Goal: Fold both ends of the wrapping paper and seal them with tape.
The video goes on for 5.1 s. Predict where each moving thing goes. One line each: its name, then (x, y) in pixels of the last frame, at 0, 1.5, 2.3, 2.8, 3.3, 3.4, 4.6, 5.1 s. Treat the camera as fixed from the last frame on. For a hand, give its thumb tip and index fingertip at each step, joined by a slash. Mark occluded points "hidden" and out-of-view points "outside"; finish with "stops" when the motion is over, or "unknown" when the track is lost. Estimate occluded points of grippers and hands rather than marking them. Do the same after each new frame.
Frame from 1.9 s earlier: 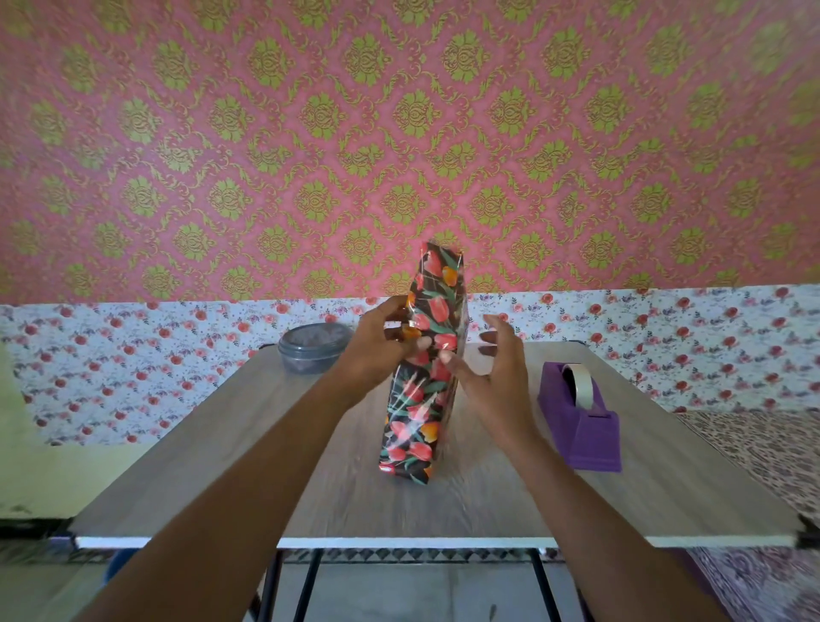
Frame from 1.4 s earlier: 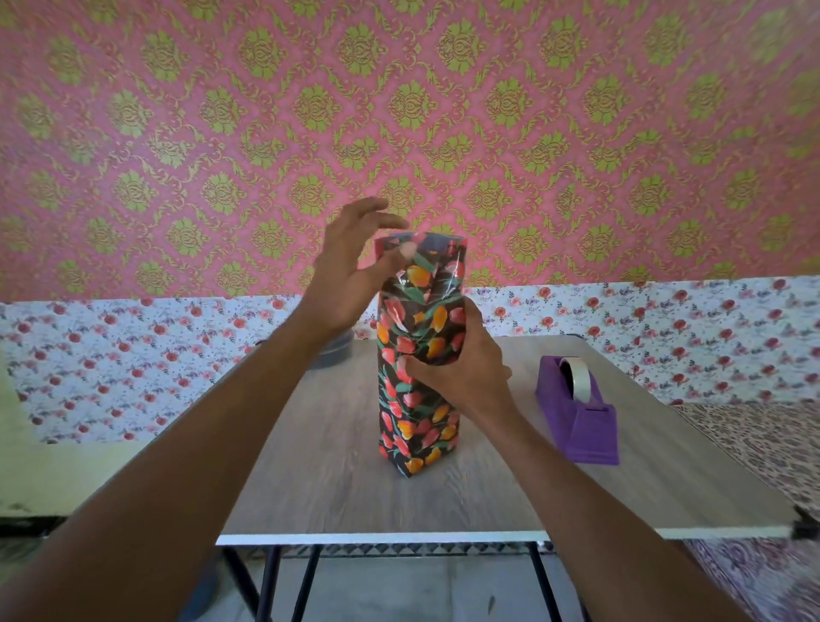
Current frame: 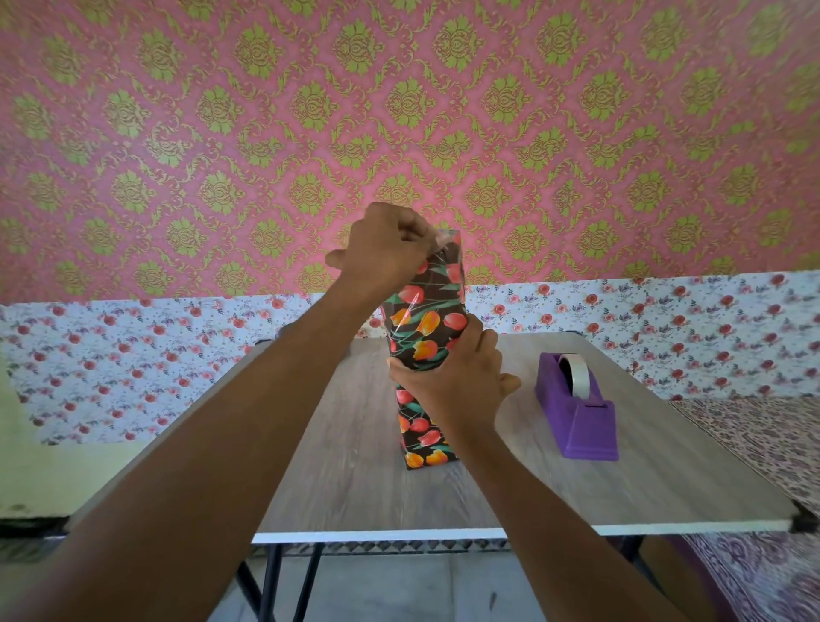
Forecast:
box wrapped in black tulip-print paper: (427, 353) (440, 349) (435, 351) (432, 351) (439, 355) (440, 355) (435, 355) (444, 360)
left hand: (446, 233)/(434, 246) (447, 236)/(438, 259) (430, 222)/(433, 240) (440, 205)/(437, 252) (449, 247)/(447, 253) (449, 249)/(447, 255) (386, 293)/(398, 299) (447, 315)/(452, 311)
right hand: (392, 358)/(469, 323) (400, 356)/(481, 328) (396, 358)/(477, 330) (393, 357)/(471, 332) (501, 275)/(509, 254) (487, 242)/(481, 214) (447, 370)/(472, 305) (459, 375)/(482, 312)

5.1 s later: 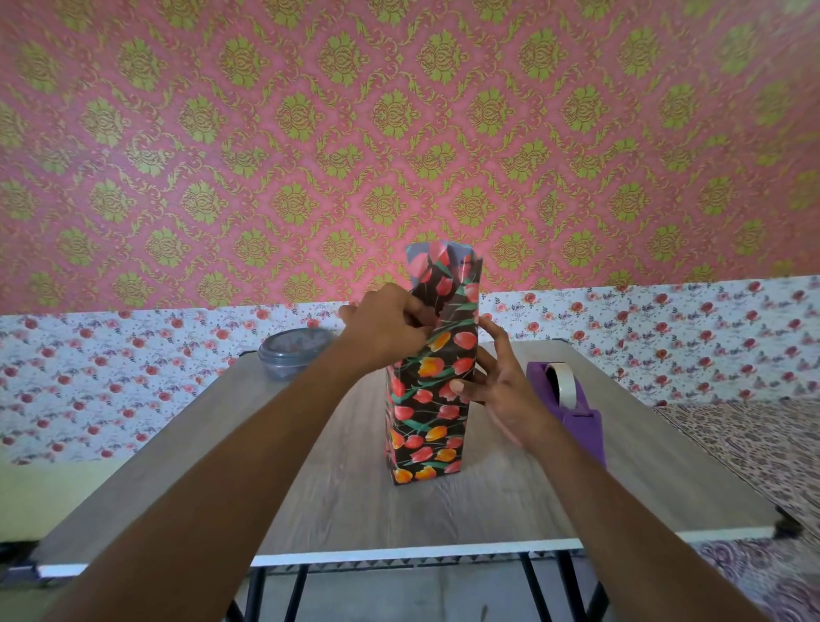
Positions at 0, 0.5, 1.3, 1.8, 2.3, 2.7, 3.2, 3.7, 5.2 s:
box wrapped in black tulip-print paper: (430, 372) (432, 375) (430, 381) (424, 384) (427, 386) (428, 386) (424, 386) (425, 385) (426, 394)
left hand: (432, 326)/(438, 322) (437, 334)/(445, 331) (436, 338)/(446, 331) (424, 336)/(427, 324) (429, 335)/(432, 324) (431, 337)/(433, 325) (425, 337)/(426, 324) (430, 338)/(429, 323) (448, 340)/(418, 314)
right hand: (446, 387)/(468, 323) (448, 391)/(473, 324) (450, 392)/(475, 322) (545, 408)/(581, 417) (563, 401)/(573, 414) (565, 406)/(592, 419) (585, 432)/(587, 450) (568, 446)/(566, 445) (451, 318)/(434, 268)

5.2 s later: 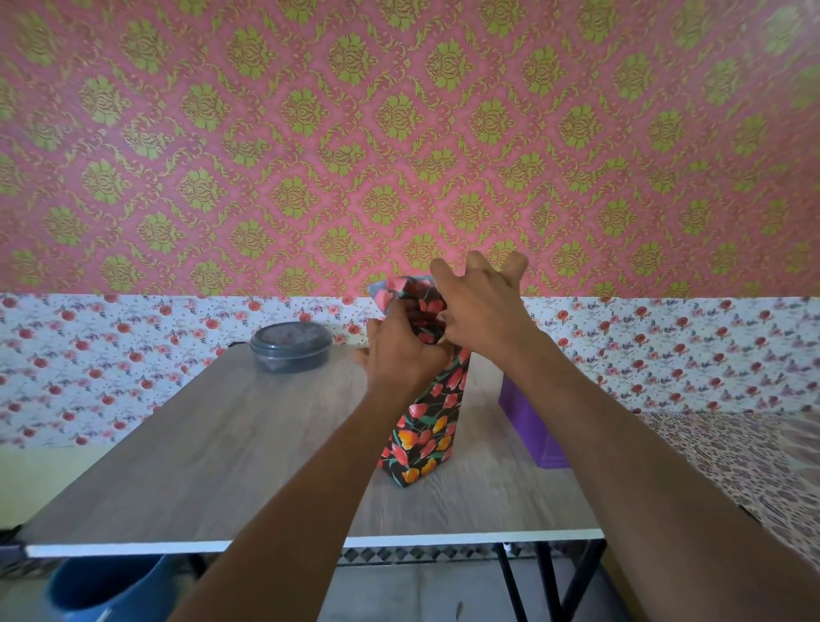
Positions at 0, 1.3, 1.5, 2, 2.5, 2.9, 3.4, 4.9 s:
left hand: (449, 338)/(420, 312) (456, 334)/(437, 295) (458, 337)/(443, 299) (461, 334)/(443, 290) (460, 335)/(435, 292) (461, 336)/(442, 301) (432, 338)/(444, 325) (426, 264)/(426, 272)
right hand: (452, 317)/(438, 268) (461, 307)/(450, 250) (465, 311)/(456, 258) (471, 283)/(463, 244) (475, 306)/(487, 261) (463, 318)/(496, 255) (464, 363)/(460, 299) (423, 387)/(445, 314)

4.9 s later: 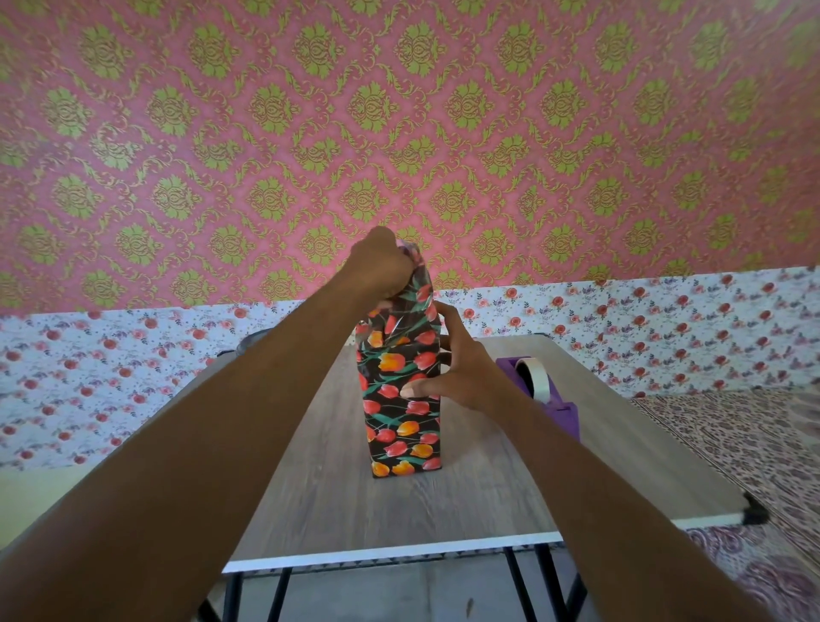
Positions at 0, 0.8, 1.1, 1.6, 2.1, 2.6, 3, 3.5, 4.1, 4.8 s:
left hand: (396, 259)/(397, 268) (398, 281)/(411, 288) (411, 274)/(409, 282) (401, 288)/(410, 299) (419, 244)/(424, 295) (428, 335)/(423, 308) (415, 313)/(413, 316) (404, 285)/(382, 303) (370, 290)/(386, 290) (399, 268)/(377, 254)
right hand: (401, 389)/(421, 311) (403, 390)/(426, 314) (403, 389)/(427, 314) (401, 390)/(425, 315) (398, 385)/(427, 300) (401, 387)/(426, 307) (401, 387)/(427, 308) (399, 390)/(421, 308) (399, 386)/(433, 296) (403, 390)/(404, 317)

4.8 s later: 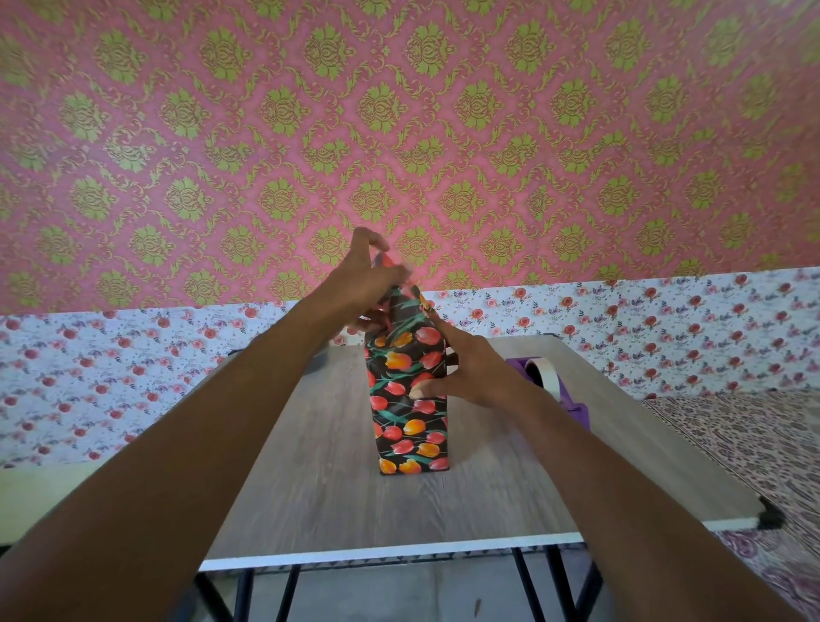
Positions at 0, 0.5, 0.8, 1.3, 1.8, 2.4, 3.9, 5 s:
left hand: (409, 269)/(388, 255) (405, 295)/(392, 300) (396, 318)/(394, 292) (390, 276)/(364, 285) (411, 296)/(376, 276) (393, 331)/(385, 322) (407, 285)/(396, 283) (392, 349)/(396, 355)
right hand: (413, 390)/(414, 317) (418, 391)/(419, 318) (416, 392)/(419, 318) (416, 391)/(418, 315) (417, 391)/(418, 315) (406, 394)/(401, 321) (415, 395)/(406, 326) (410, 398)/(398, 325)

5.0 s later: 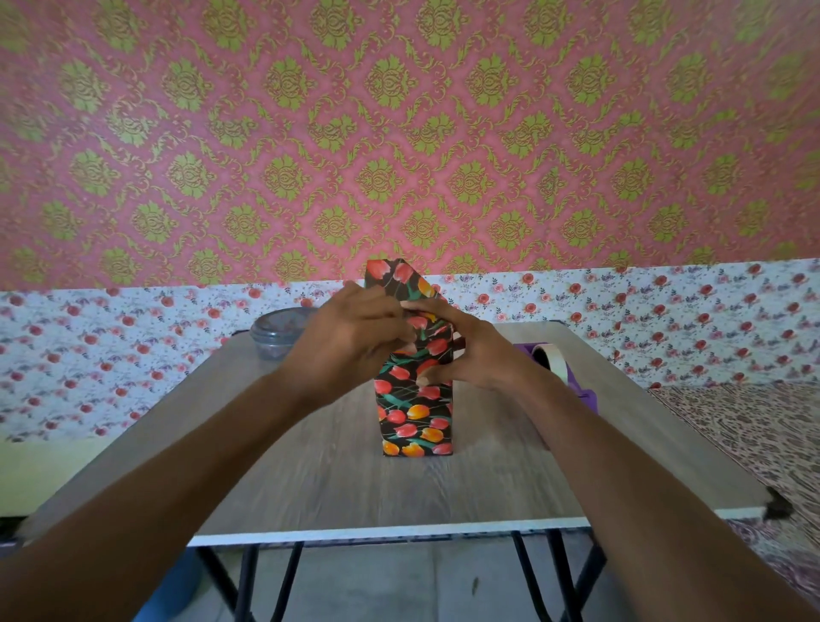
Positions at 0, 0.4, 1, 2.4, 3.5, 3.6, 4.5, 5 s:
left hand: (400, 330)/(405, 336) (417, 299)/(406, 294) (406, 315)/(413, 295) (411, 328)/(393, 299) (411, 328)/(392, 301) (410, 329)/(393, 301) (412, 332)/(386, 301) (410, 330)/(394, 308)
right hand: (416, 380)/(406, 306) (415, 377)/(410, 294) (422, 379)/(423, 296) (553, 379)/(578, 393) (582, 423)/(586, 427) (582, 430)/(591, 430) (419, 284)/(442, 236) (375, 306)/(398, 281)

